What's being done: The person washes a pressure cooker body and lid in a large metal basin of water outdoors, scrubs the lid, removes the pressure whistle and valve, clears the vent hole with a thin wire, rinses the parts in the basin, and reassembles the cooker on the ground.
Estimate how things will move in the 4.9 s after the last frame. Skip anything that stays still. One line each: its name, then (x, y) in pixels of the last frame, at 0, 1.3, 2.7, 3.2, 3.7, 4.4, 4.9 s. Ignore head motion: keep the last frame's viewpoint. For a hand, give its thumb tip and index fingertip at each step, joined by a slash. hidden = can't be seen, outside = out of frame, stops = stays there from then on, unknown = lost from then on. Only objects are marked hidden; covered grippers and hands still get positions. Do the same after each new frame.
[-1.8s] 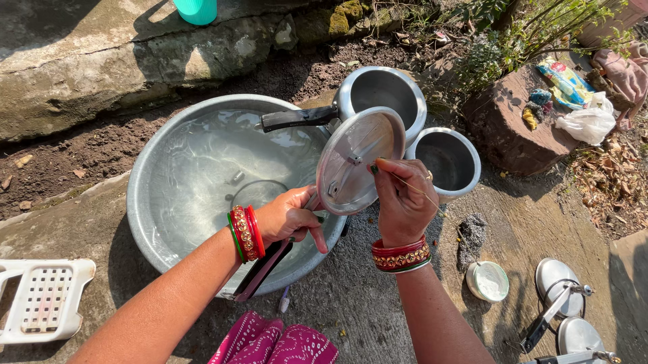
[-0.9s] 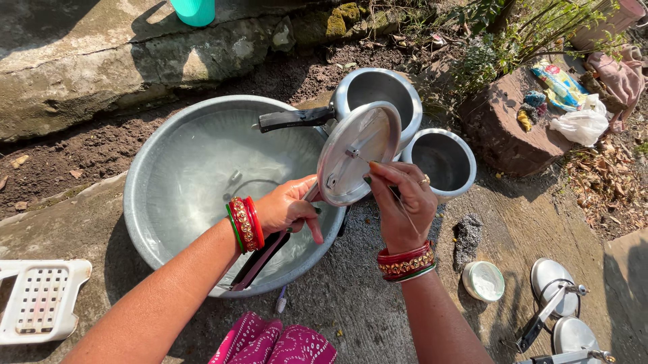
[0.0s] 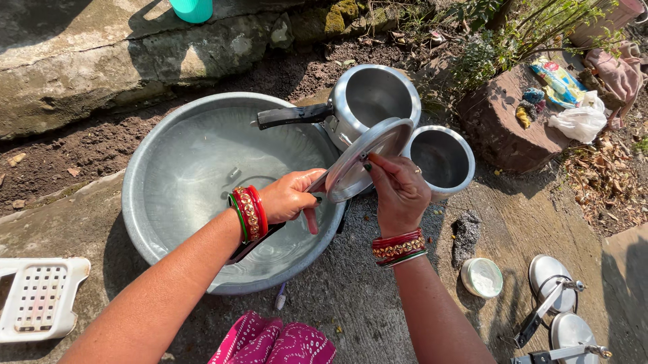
steel pressure cooker lid with black handle: (369, 159) (365, 142) (369, 151) (366, 150) stops
thin wire-like stick: (397, 167) (447, 154) (421, 180) (440, 131) (449, 148) (428, 158) (430, 166)
left hand: (314, 204)/(341, 183) (333, 162)/(329, 167) (332, 174)/(346, 136) (332, 171)/(340, 143) (332, 167)/(342, 143) (336, 162)/(342, 129) (336, 165)/(341, 133)
right hand: (372, 166)/(377, 156) (402, 132)/(405, 125) (381, 147)/(386, 137) (381, 146)/(378, 141) (390, 136)/(392, 132) (377, 133)/(382, 133) (376, 139)/(381, 137)

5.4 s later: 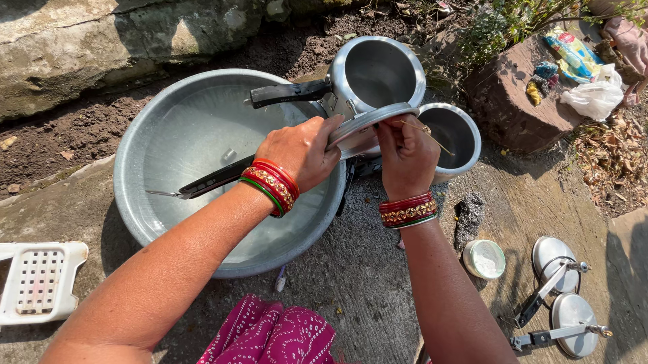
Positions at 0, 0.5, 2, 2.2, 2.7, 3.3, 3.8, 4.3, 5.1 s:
steel pressure cooker lid with black handle: (371, 128) (369, 134) (426, 118) (430, 116) (421, 121) (403, 130) (401, 138) (398, 140) (392, 145)
thin wire-like stick: (431, 139) (411, 155) (406, 136) (504, 107) (497, 108) (490, 110) (428, 148) (373, 181) (355, 184)
left hand: (336, 150)/(338, 117) (335, 153)/(339, 124) (390, 137)/(383, 117) (401, 136)/(395, 108) (394, 135)/(389, 117) (380, 138)/(367, 137) (380, 139)/(363, 139) (380, 141)/(363, 139) (373, 145)/(355, 146)
right hand: (380, 123)/(386, 119) (374, 131)/(379, 125) (427, 115)/(432, 113) (436, 107)/(441, 102) (417, 119)/(421, 111) (428, 107)/(433, 103) (404, 131)/(408, 126) (400, 138)/(402, 132) (396, 144)/(396, 137)

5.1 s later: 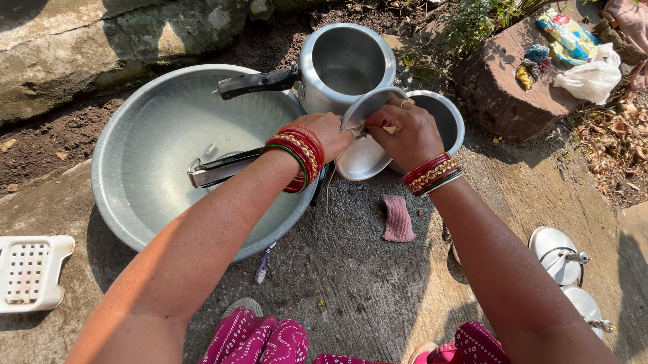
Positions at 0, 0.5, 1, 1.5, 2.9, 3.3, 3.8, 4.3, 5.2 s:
steel pressure cooker lid with black handle: (370, 132) (370, 123) (373, 100) (368, 99) (372, 104) (373, 111) (391, 117) (383, 126) (251, 161)
thin wire-like stick: (333, 172) (377, 113) (410, 70) (407, 66) (453, 62) (451, 89) (482, 89) (472, 111) hidden
left hand: (348, 132)/(334, 136) (348, 129)/(335, 141) (343, 126)/(342, 128) (339, 126)/(337, 115) (343, 132)/(346, 98) (345, 135)/(350, 101) (361, 136)/(361, 122) (351, 139)/(356, 122) (227, 167)/(224, 171)
right hand: (371, 130)/(371, 123) (394, 98)/(402, 101) (398, 85)/(403, 87) (392, 86)/(396, 87) (388, 89)/(392, 89) (385, 107)/(386, 101) (404, 110)/(403, 107) (394, 123)/(396, 121) (380, 223)/(384, 212)

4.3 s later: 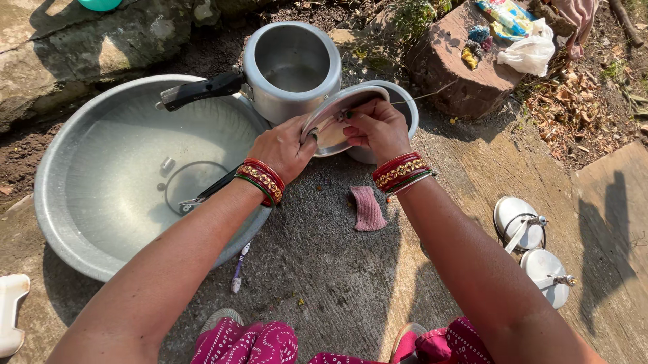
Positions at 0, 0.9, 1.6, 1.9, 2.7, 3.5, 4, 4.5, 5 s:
steel pressure cooker lid with black handle: (341, 119) (215, 169) (244, 173) (245, 166) (209, 191) (140, 169) (142, 171) (162, 193) (148, 182)
left hand: (311, 136)/(315, 118) (191, 179)/(189, 182) (192, 175)/(177, 156) (202, 207)/(195, 176) (188, 158)/(191, 173) (138, 151)/(125, 161) (139, 151)/(125, 156) (163, 162)/(137, 157) (206, 200)/(212, 196)
right hand: (353, 115)/(355, 113) (354, 215)/(357, 203) (235, 218)/(225, 181) (241, 195)/(224, 175) (227, 159)/(224, 161) (198, 204)/(174, 182) (214, 197)/(214, 187) (240, 178)/(235, 177) (242, 171)/(242, 167)

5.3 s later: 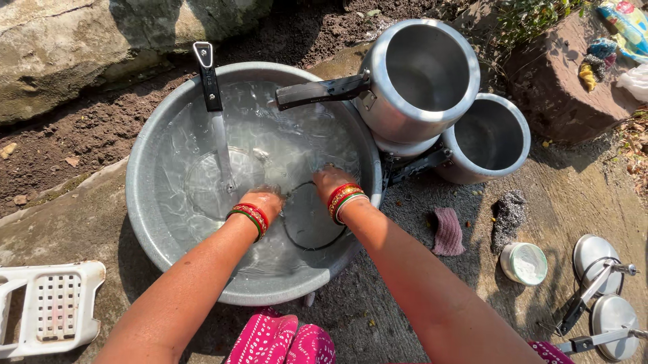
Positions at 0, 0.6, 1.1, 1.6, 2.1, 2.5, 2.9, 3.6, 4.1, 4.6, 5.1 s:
steel whistle weight: (260, 154) hidden hidden (325, 154) (393, 179) (438, 214) (452, 239) (475, 224) (502, 229) (540, 253) (568, 258)
round black whistle cap: hidden hidden hidden (312, 161) (371, 186) (390, 185) (405, 205) (442, 203) (490, 219) (530, 243) (556, 247)
left hand: (273, 206)/(278, 200) (266, 145)/(263, 145) (260, 149)/(253, 147) (312, 144)/(314, 156) (368, 161)/(367, 175) (387, 182)/(384, 165) (388, 180)/(391, 181) (418, 185)/(428, 180) (458, 201)/(460, 196) (496, 236)/(501, 225) (524, 232)/(531, 228)
right hand: (322, 182)/(318, 180) (303, 197)/(315, 185) (310, 188)/(318, 164) (336, 172)/(337, 156) (381, 186)/(387, 168) (424, 206)/(414, 194) (429, 225)/(424, 207) (447, 217)/(452, 200) (480, 228)/(485, 215) (509, 251)/(524, 241) (532, 248)/(542, 251)

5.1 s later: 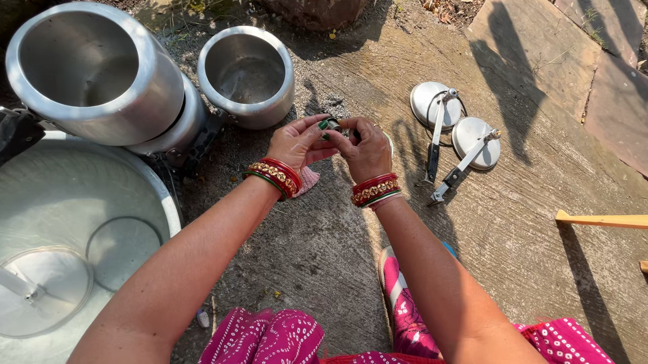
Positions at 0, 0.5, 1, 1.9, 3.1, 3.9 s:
steel whistle weight: (335, 128) (372, 77) hidden hidden (514, 80) (535, 77)
round black whistle cap: (329, 124) (376, 73) (432, 56) (493, 97) (527, 78) (546, 79)
tiny whistle top knob: hidden hidden (454, 69) (504, 98) (536, 78) (555, 81)
left hand: (319, 125)/(327, 116) (384, 80)/(379, 66) (430, 75)/(449, 36) (477, 112)/(507, 68) (512, 86)/(539, 19) (528, 88)/(565, 22)
right hand: (328, 135)/(341, 130) (399, 95)/(403, 65) (469, 73)/(467, 61) (511, 112)/(511, 89) (539, 87)/(542, 73) (557, 91)/(562, 74)

